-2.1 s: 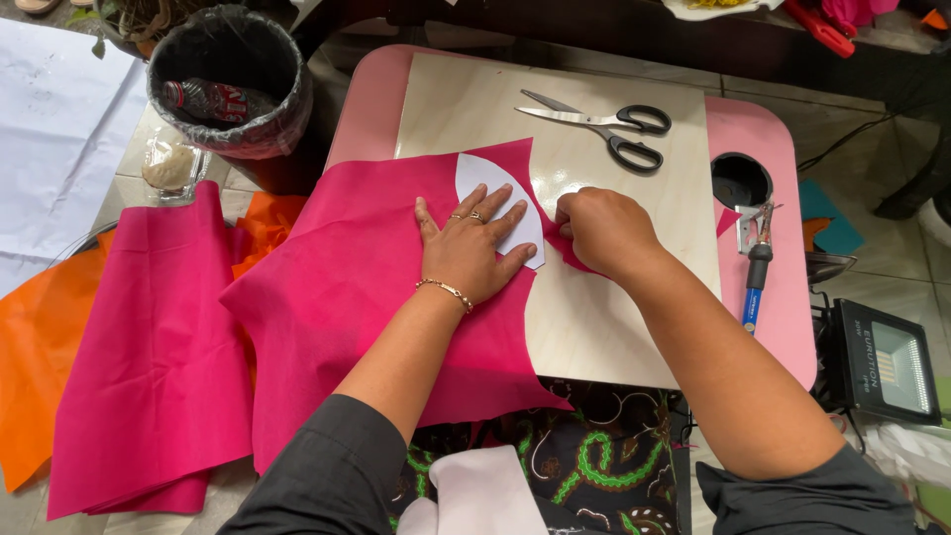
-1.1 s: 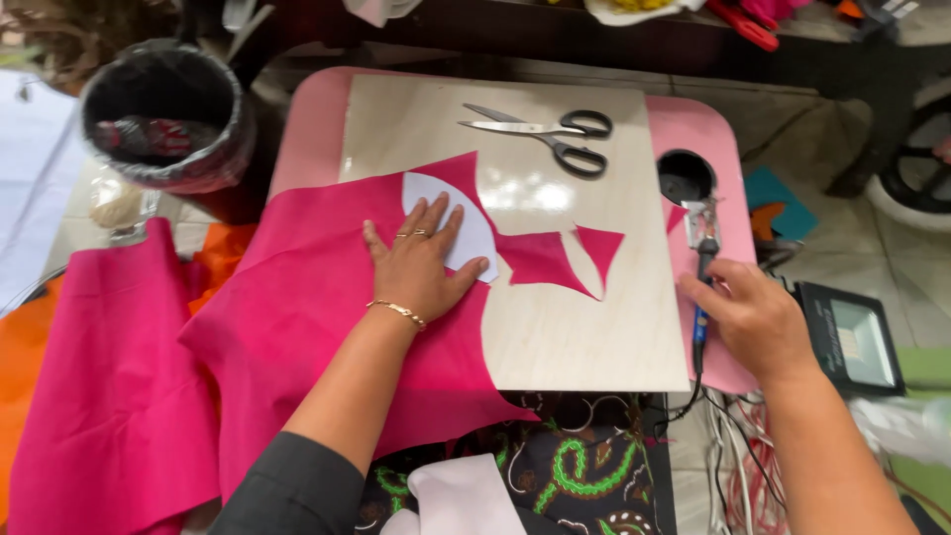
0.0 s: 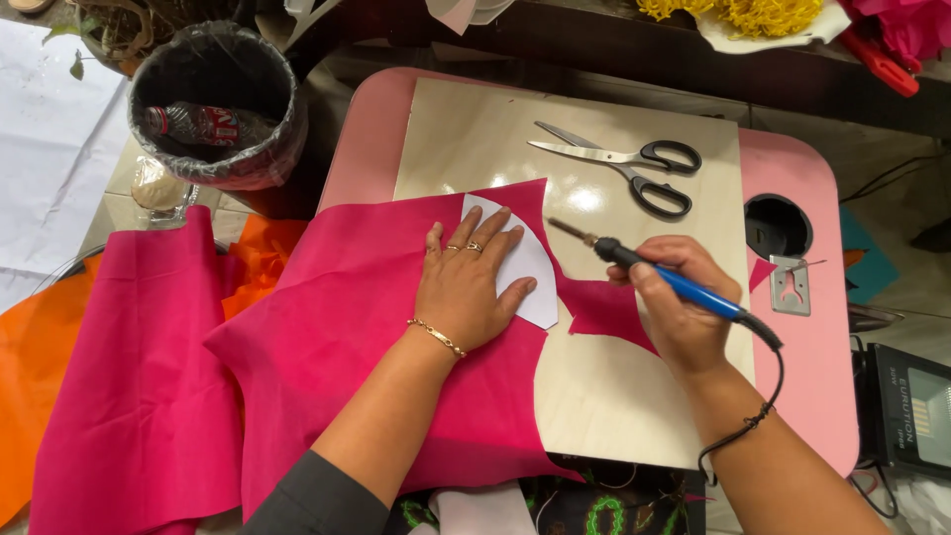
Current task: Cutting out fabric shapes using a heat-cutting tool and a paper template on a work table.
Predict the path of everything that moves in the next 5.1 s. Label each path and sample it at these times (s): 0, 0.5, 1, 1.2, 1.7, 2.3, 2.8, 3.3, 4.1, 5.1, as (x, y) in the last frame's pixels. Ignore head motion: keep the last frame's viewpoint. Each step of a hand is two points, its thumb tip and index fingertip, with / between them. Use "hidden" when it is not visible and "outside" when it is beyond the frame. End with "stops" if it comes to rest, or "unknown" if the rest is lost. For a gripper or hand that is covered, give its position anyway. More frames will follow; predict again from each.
blue-handled soldering iron: (654, 272) (665, 287) (635, 290) (630, 290) (626, 291) (622, 301) (613, 310) (612, 322) (617, 333) (618, 346)
left hand: (531, 281)/(518, 232) (525, 286)/(533, 219) (526, 285)/(536, 216) (526, 285)/(536, 218) (526, 284)/(537, 216) (526, 283)/(538, 215) (525, 283)/(538, 213) (523, 282)/(541, 223) (524, 283)/(540, 225) (524, 280)/(548, 237)
right hand: (635, 265)/(635, 259) (647, 279)/(652, 271) (624, 282)/(629, 277) (619, 283)/(623, 277) (616, 284)/(619, 279) (612, 296)/(617, 290) (600, 307)/(605, 302) (599, 315)/(602, 310) (607, 330)/(608, 325) (609, 340)/(610, 338)

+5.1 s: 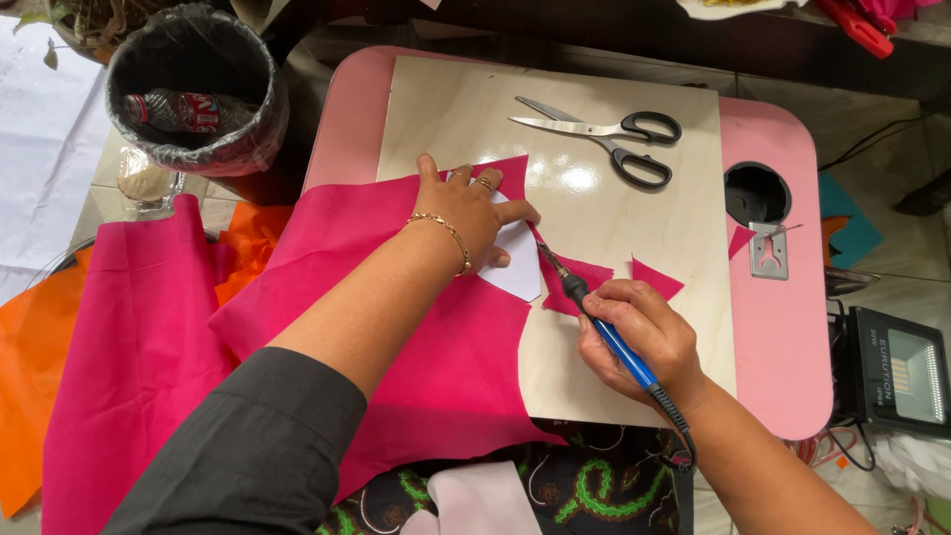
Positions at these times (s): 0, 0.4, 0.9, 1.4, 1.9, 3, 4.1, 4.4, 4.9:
blue-handled soldering iron: (594, 315) (596, 318) (621, 333) (616, 242) (622, 247) (577, 333) (573, 343) (572, 350) (573, 357)
left hand: (505, 256)/(527, 213) (505, 255)/(527, 220) (506, 256)/(528, 216) (503, 256)/(517, 211) (510, 263)/(515, 232) (519, 275)/(516, 235) stops
right hand: (585, 310)/(586, 307) (587, 315)/(589, 312) (612, 334)/(615, 329) (560, 260)/(601, 237) (579, 261)/(605, 245) (567, 326)/(570, 317) (561, 338)/(565, 328) (562, 344)/(563, 337) (563, 355)/(564, 347)

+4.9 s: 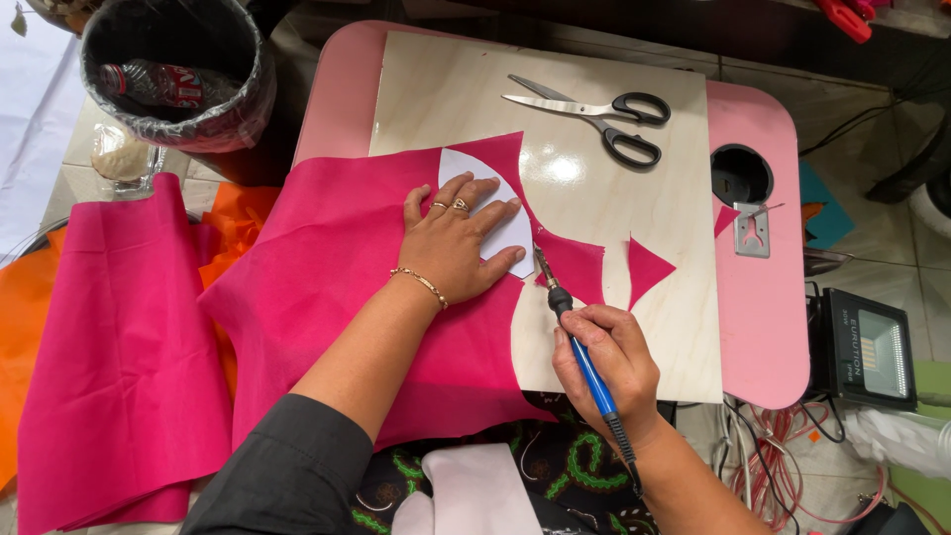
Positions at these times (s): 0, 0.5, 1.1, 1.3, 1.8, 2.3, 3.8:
blue-handled soldering iron: (572, 328) (575, 337) (591, 294) (580, 314) (568, 308) (568, 319) (570, 340)
right hand: (562, 326)/(563, 318) (564, 336)/(570, 326) (578, 284)/(577, 275) (573, 314)/(569, 306) (562, 304)/(557, 299) (563, 315)/(557, 309) (561, 339)/(558, 332)

